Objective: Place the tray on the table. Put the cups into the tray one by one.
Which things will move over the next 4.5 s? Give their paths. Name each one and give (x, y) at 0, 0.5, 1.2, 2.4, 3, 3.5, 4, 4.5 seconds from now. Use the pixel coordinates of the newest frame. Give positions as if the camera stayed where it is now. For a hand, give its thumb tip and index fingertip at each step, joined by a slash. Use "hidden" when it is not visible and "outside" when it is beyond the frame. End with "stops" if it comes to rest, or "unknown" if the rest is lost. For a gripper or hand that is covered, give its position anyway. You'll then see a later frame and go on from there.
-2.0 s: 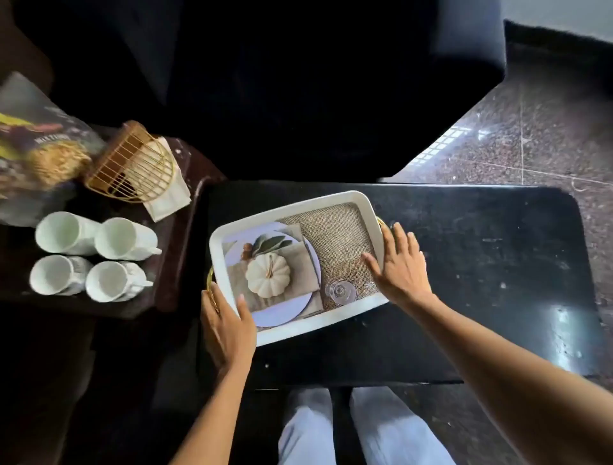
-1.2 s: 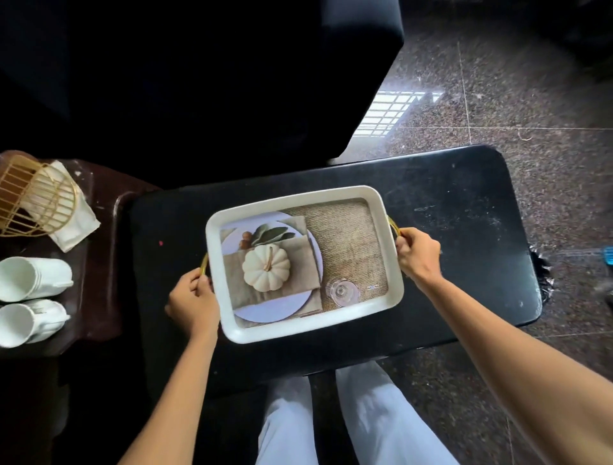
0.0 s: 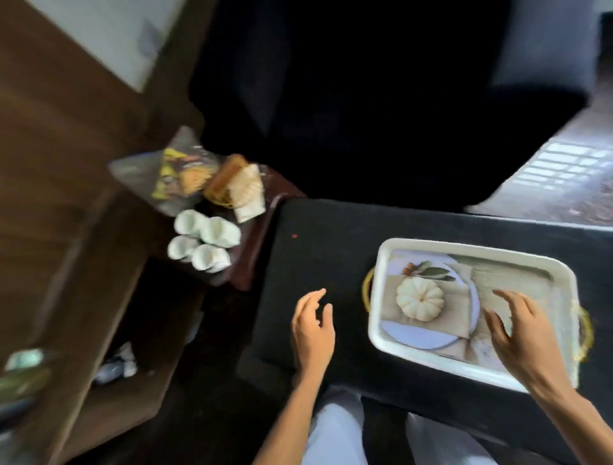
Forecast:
small white cup: (210, 259) (210, 259) (215, 262) (399, 327) (394, 330) stops
left hand: (326, 306)/(324, 291) (183, 293)/(185, 284) (194, 273)/(199, 267) (380, 322)/(383, 312) (352, 316)/(356, 306) (199, 280)/(203, 269) (150, 253)/(160, 246) (157, 255)/(173, 249)
right hand: (490, 317)/(498, 299) (265, 293)/(265, 280) (227, 265)/(225, 266) (421, 338)/(420, 329) (419, 340)/(416, 320) (267, 288)/(267, 276) (199, 262)/(202, 251) (197, 258)/(196, 253)

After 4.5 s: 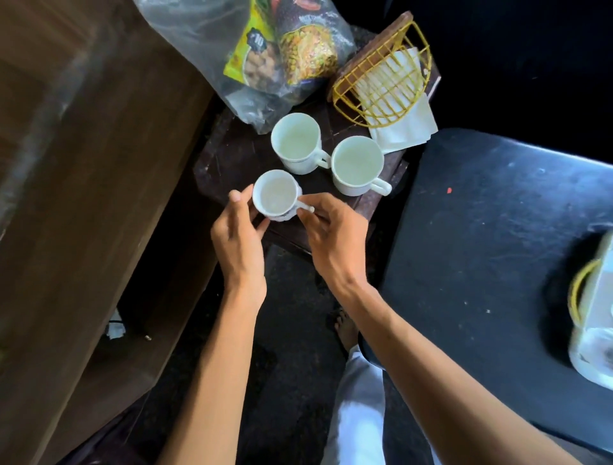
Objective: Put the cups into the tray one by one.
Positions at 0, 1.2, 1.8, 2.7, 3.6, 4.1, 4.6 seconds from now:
small white cup: (277, 195) outside outside stops
tall white mug: (358, 165) (358, 165) (358, 165) (358, 165) (397, 189) outside outside
left hand: (233, 195)/(255, 186) outside outside (320, 206)/(329, 194) (356, 196)/(370, 184) outside outside
right hand: (304, 210)/(300, 200) outside outside (454, 219)/(451, 208) (426, 210)/(429, 206) outside outside

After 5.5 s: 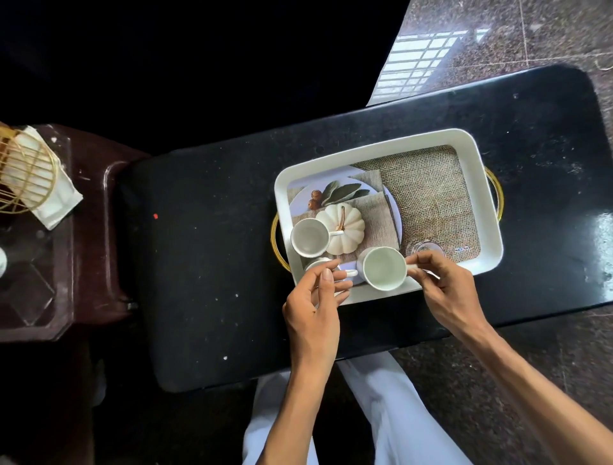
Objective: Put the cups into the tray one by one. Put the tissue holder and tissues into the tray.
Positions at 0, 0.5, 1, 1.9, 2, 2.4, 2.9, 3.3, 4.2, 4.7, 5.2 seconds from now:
tall white mug: outside outside outside outside outside (198, 256) (380, 208) (371, 222) hidden hidden hidden
gold wire tissue holder with wooden base: (23, 170) (23, 170) (23, 170) (23, 170) (23, 170) (23, 170) (23, 170) (23, 170) (23, 170) (23, 170) outside
left hand: (323, 270)/(341, 263) (184, 302)/(198, 286) outside outside outside (149, 281)/(166, 268) (277, 232)/(294, 222) (292, 235)/(306, 224) (61, 260)/(71, 243) (7, 199)/outside (11, 191)/outside
right hand: (409, 270)/(407, 264) (379, 261)/(380, 242) (77, 276)/(73, 266) outside outside (233, 254)/(224, 250) (406, 209)/(405, 203) (395, 221)/(394, 214) (281, 227)/(274, 205) (59, 228)/(65, 194) (49, 224)/(55, 193)

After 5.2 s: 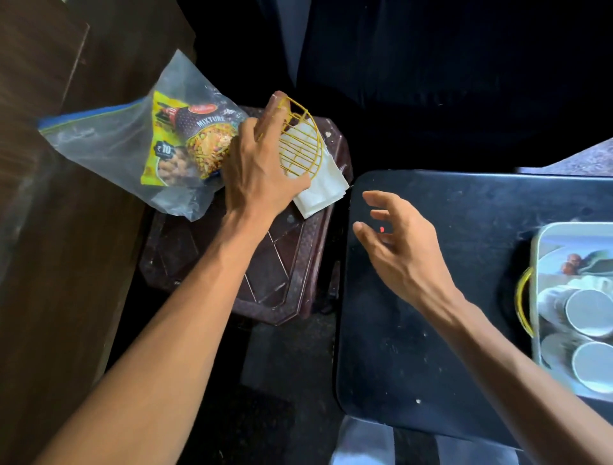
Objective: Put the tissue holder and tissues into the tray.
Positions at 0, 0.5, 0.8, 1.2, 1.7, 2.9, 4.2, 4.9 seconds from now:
gold wire tissue holder with wooden base: (289, 139) (460, 274) outside outside outside hidden hidden outside
white paper tissues: (314, 173) (314, 173) (314, 173) (314, 173) (314, 173) (314, 173) (372, 251) outside
left hand: (306, 177)/(280, 106) (495, 328)/(441, 241) outside outside outside (351, 229)/(342, 210) (346, 232)/(316, 226) outside
right hand: (359, 224)/(365, 194) (529, 309)/(502, 276) outside outside outside (544, 264)/(545, 243) (406, 288)/(401, 277) outside

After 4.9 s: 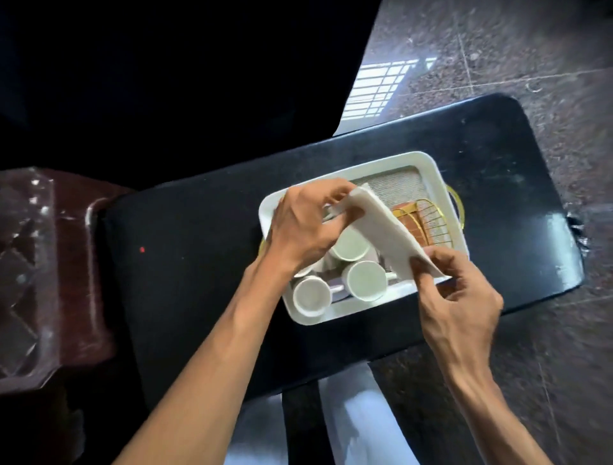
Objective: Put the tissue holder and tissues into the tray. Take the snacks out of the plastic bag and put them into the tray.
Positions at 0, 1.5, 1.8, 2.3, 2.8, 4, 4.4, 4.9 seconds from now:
white paper tissues: (391, 233) (433, 232) stops
left hand: (359, 208)/(357, 194) (190, 247)/(179, 222) (46, 286)/(8, 262) outside outside unknown
right hand: (417, 258)/(418, 253) (257, 273)/(278, 231) (115, 302)/(153, 237) outside outside unknown

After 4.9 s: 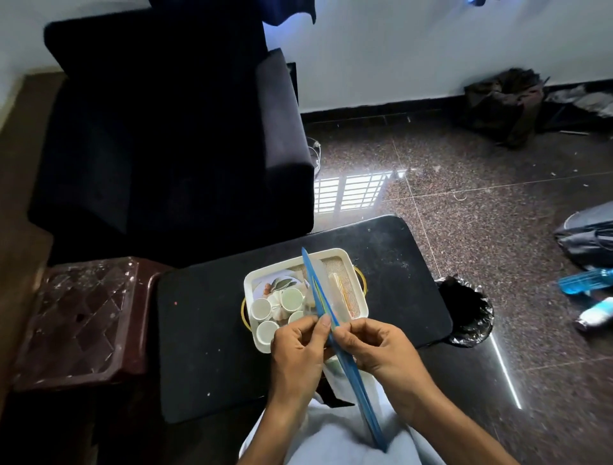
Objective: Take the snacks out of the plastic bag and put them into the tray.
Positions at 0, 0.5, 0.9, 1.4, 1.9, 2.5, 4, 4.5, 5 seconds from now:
clear zip bag of snacks: (340, 336) (393, 289) (421, 276) (409, 266) (384, 289) (345, 326) (384, 304) (380, 310) (384, 332)
green snack packet: hidden hidden hidden (392, 269) (392, 269) hidden (392, 306) (411, 240) (393, 282)
left hand: (327, 318)/(341, 321) (385, 272)/(399, 269) (408, 257)/(422, 253) (358, 263)/(372, 253) (352, 265)/(366, 274) (303, 289)/(320, 280) (364, 253)/(370, 254) (352, 277)/(360, 276) (350, 317)/(356, 313)
right hand: (334, 334)/(330, 339) (412, 272)/(407, 278) (457, 245)/(448, 249) (483, 211)/(478, 209) (429, 247)/(422, 255) (348, 300)/(332, 294) (408, 288)/(410, 263) (447, 203)/(439, 227) (402, 272)/(404, 277)

